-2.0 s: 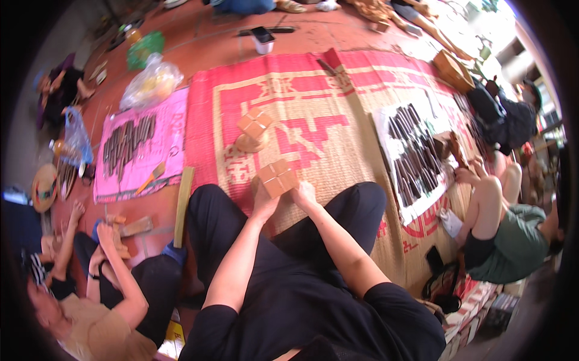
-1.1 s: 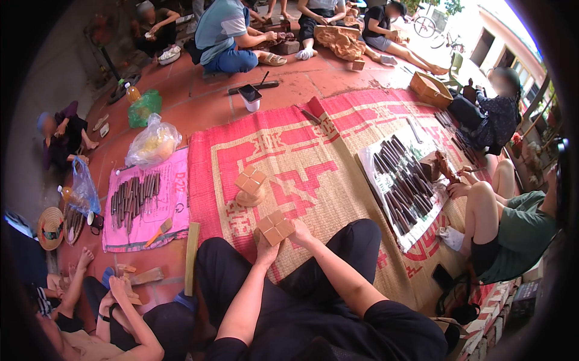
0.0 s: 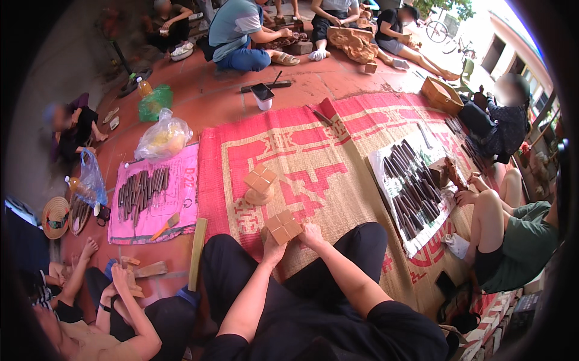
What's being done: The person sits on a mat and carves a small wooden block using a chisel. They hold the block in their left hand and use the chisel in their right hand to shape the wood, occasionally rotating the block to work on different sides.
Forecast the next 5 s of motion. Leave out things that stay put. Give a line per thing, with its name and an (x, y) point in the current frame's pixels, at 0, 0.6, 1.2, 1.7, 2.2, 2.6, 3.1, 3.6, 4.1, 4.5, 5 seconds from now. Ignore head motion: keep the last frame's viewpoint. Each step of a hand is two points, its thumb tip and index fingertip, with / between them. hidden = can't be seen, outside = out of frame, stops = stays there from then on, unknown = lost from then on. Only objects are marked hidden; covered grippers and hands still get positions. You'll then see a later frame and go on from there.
wooden carving with square cross-grooved base: (283, 227) (284, 228) (279, 229) stops
small chisel: (301, 227) (302, 223) (296, 232) (295, 234) (295, 237) (293, 229) (292, 226) (293, 223) (290, 216) stops
right hand: (296, 229)/(294, 225) (300, 225)/(297, 222) (293, 235)/(291, 229) (294, 234)/(291, 228) (295, 234)/(290, 230) (293, 232)/(287, 228) (294, 231)/(286, 225) (292, 227)/(285, 222) (285, 223)/(284, 220) stops

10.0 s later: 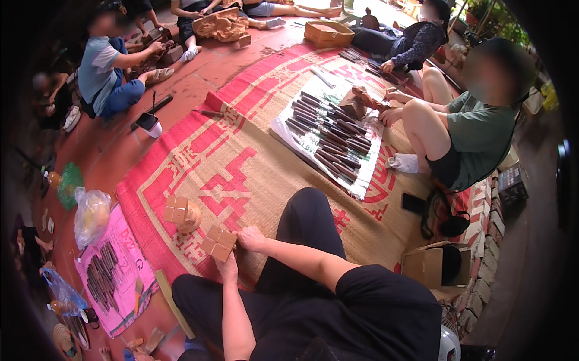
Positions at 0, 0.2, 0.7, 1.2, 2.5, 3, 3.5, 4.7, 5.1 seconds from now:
right hand: (238, 238)/(237, 237) (236, 237)/(236, 235) (238, 246)/(237, 241) (239, 252)/(238, 239) (242, 252)/(239, 237) stops

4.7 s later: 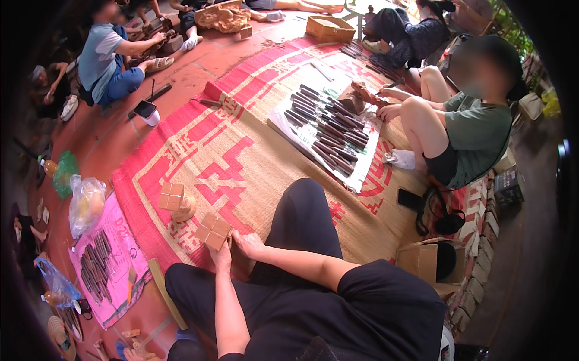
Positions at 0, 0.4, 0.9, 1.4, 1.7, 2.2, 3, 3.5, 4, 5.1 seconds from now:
small chisel: (232, 234) (234, 231) (233, 230) (233, 226) (234, 228) (237, 218) (234, 229) (236, 224) (227, 216) (229, 217)
right hand: (239, 240)/(239, 234) (240, 239)/(240, 234) (240, 237)/(239, 231) (236, 233)/(234, 227) (239, 235)/(235, 227) (240, 224)/(237, 218) (239, 232)/(232, 227) (236, 227)/(228, 222) (231, 224)/(223, 219) (230, 222)/(225, 222)

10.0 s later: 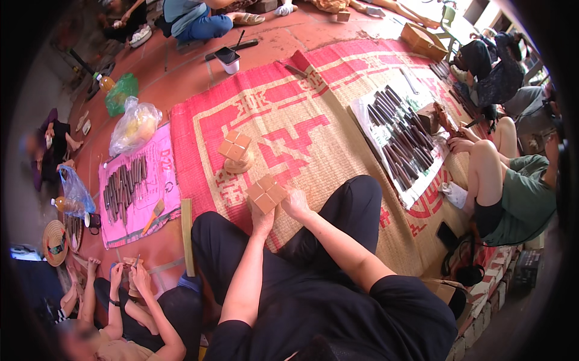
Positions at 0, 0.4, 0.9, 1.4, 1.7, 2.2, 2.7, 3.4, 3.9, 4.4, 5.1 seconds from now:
small chisel: (285, 192) (283, 199) (281, 205) (283, 204) hidden hidden hidden (282, 203) (283, 199) (285, 198) (285, 187)
right hand: (281, 196)/(277, 190) (282, 199)/(282, 198) (284, 208)/(284, 204) (284, 211)/(284, 203) (281, 208)/(282, 203) (277, 209)/(279, 199) (280, 210)/(282, 196) (282, 206)/(284, 201) (283, 201)/(284, 199) (284, 200)/(283, 198) (284, 193)/(281, 189)

